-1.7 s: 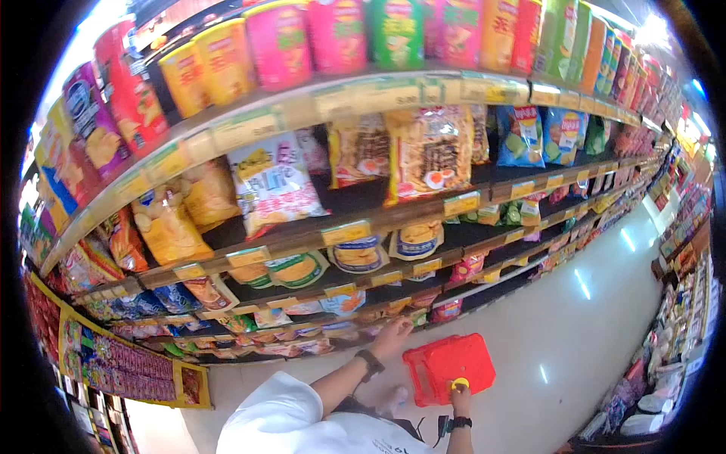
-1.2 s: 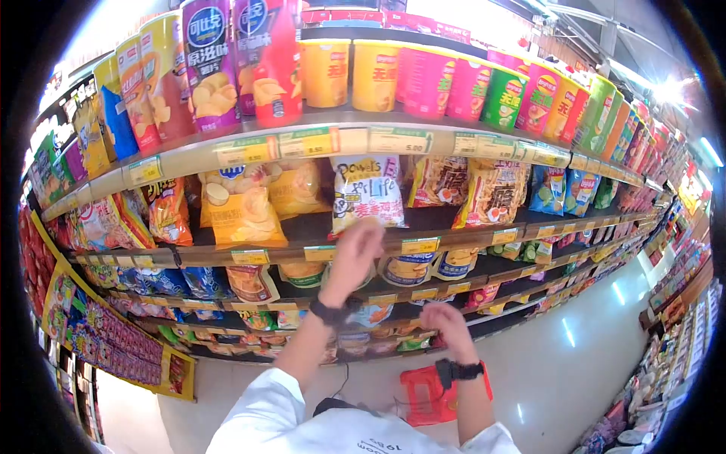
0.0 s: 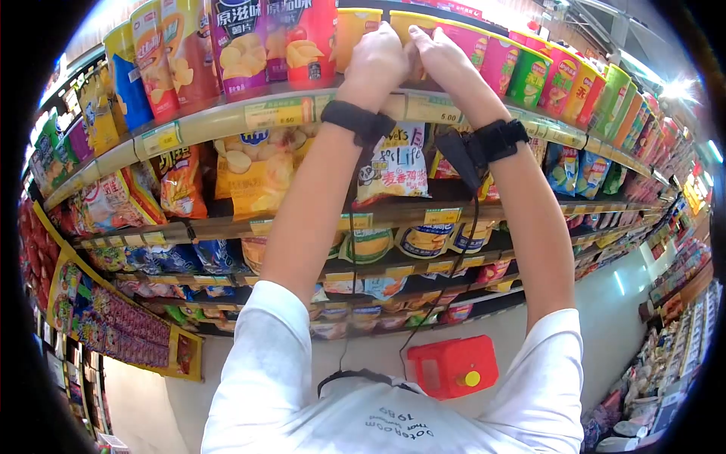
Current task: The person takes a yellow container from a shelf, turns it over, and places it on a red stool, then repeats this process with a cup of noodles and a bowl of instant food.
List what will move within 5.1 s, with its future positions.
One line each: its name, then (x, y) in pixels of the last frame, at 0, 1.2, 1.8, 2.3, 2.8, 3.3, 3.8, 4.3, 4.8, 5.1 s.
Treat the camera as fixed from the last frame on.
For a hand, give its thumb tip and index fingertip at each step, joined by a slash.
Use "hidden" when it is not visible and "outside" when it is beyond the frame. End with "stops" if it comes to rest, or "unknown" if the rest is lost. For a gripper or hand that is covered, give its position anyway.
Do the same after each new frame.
yellow chip canister: (408, 43) (500, 83) (555, 183) (554, 248) (538, 276) (530, 294) (511, 324) (489, 339) (470, 350) (465, 354)
left hand: (413, 46)/(382, 34) (521, 54)/(482, 5) (562, 187)/(552, 147) (555, 252)/(556, 225) (536, 282)/(538, 261) (522, 301)/(527, 283) (506, 327)/(511, 312) (485, 336)/(485, 329) (470, 344)/(470, 340) (464, 351)/(466, 345)
right hand: (413, 50)/(414, 31) (531, 51)/(512, 49) (581, 179)/(571, 167) (584, 242)/(567, 235) (554, 275)/(548, 268) (544, 296)/(538, 291) (517, 329)/(514, 324) (496, 344)/(496, 339) (471, 354)/(476, 350) (467, 359)/(471, 356)

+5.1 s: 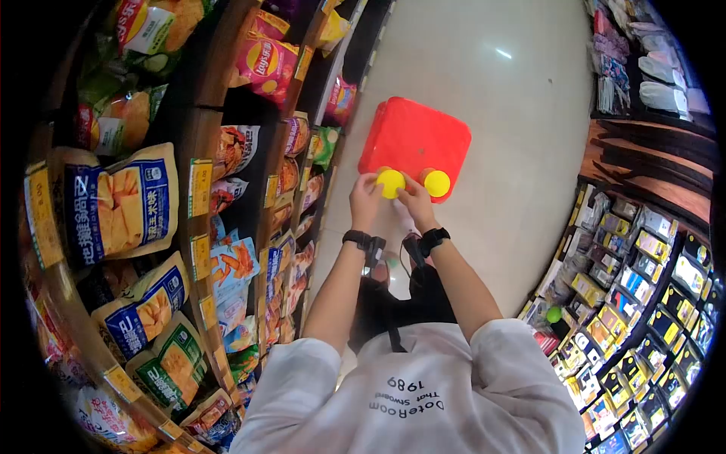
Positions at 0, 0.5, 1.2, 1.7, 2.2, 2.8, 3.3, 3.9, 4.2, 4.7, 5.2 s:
yellow chip canister: (434, 182) (434, 182) (434, 182) (433, 182) (442, 188) (401, 225) (301, 303) (183, 418) outside hidden hidden
left hand: (382, 186)/(376, 176) (382, 171)/(379, 165) (422, 182)/(417, 172) (426, 187)/(419, 175) (436, 189)/(432, 180) (392, 225)/(383, 217) (298, 327)/(276, 305) (194, 408)/(169, 391) (185, 448)/(150, 441) unknown
right hand: (397, 190)/(400, 172) (398, 182)/(406, 164) (449, 189)/(457, 180) (437, 180)/(444, 172) (446, 192)/(451, 179) (403, 242)/(406, 221) (314, 293)/(310, 273) (194, 439)/(176, 415) outside unknown

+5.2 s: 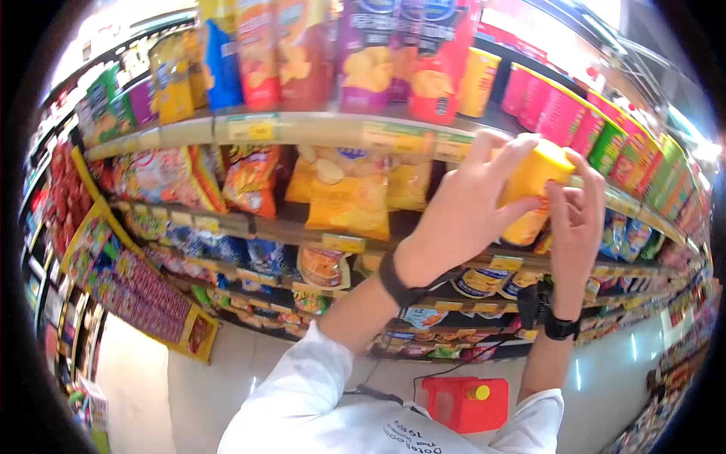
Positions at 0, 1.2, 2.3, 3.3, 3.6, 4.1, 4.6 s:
yellow chip canister: (531, 190) (504, 98) hidden hidden hidden hidden hidden
yellow chip canister: (479, 393) (479, 393) (479, 393) (478, 394) (480, 394) (501, 383) (531, 355)
left hand: (530, 201)/(528, 139) (518, 103)/(511, 59) (533, 347)/(542, 335) (484, 389)/(484, 381) (483, 391)/(483, 387) (498, 380)/(496, 375) (530, 353)/(527, 347)
right hand: (550, 183)/(566, 153) (517, 87)/(525, 67) (558, 392)/(552, 389) (480, 403)/(484, 404) (482, 399)/(484, 396) (503, 388)/(504, 385) (542, 357)/(537, 357)

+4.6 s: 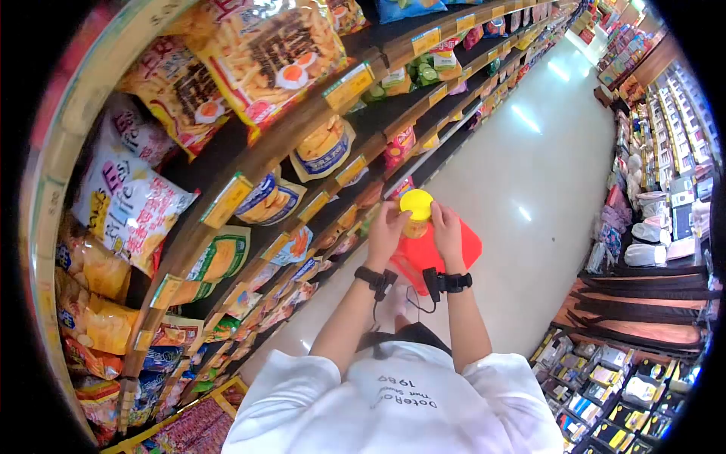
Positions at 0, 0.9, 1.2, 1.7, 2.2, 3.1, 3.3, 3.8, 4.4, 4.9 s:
yellow chip canister: (415, 212) (273, 258) (148, 265) hidden hidden hidden hidden hidden hidden hidden
left hand: (409, 214)/(401, 208) (257, 295)/(209, 252) (139, 320)/(74, 291) unknown
right hand: (432, 206)/(429, 203) (279, 268)/(290, 202) (142, 289)/(114, 181) unknown

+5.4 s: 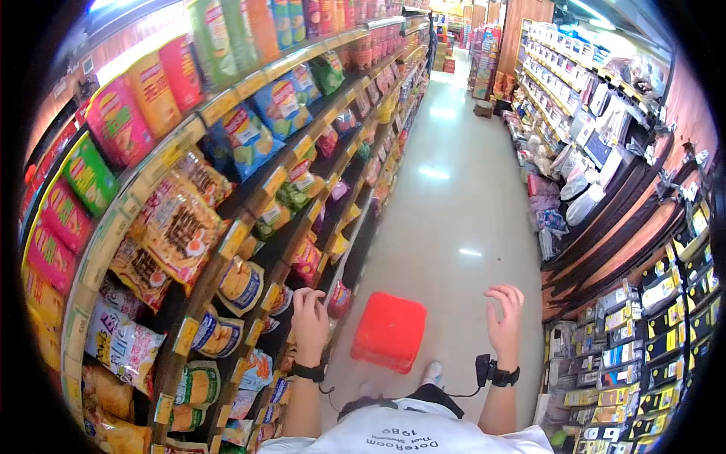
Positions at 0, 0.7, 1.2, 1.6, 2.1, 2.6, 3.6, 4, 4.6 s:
left hand: (318, 303)/(320, 296) (450, 234)/(453, 227) (426, 189)/(429, 184) (410, 148)/(411, 143) (436, 132)/(435, 129) (436, 120)/(436, 117) (391, 52)/(387, 50) (372, 37)/(360, 34) (371, 31)/(359, 32)
right hand: (490, 305)/(490, 296) (559, 245)/(559, 239) (525, 184)/(524, 173) (495, 139)/(503, 125) (494, 116)/(495, 107) (482, 104)/(482, 97) (415, 56)/(412, 55) (379, 34)/(371, 34) (373, 31)/(364, 35)

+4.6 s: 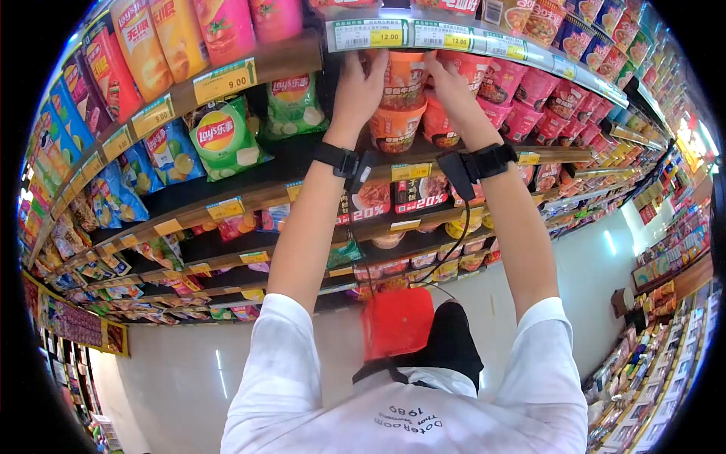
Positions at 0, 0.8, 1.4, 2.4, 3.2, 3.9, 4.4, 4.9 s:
orange instant noodle cup: (402, 79) (402, 100) (407, 161) (386, 261) (387, 303) (383, 315) stops
left hand: (386, 53)/(366, 44) (375, 79)/(380, 73) (385, 162)/(374, 143) (369, 264)/(362, 255) (373, 306)/(370, 300) (373, 319)/(370, 315) (383, 317)/(374, 312) (367, 297)/(358, 283)
right hand: (426, 54)/(424, 56) (440, 96)/(430, 87) (434, 168)/(436, 145) (395, 268)/(400, 249) (396, 309)/(397, 298) (388, 316)/(387, 312) (385, 321)/(379, 318) (416, 279)/(412, 269)

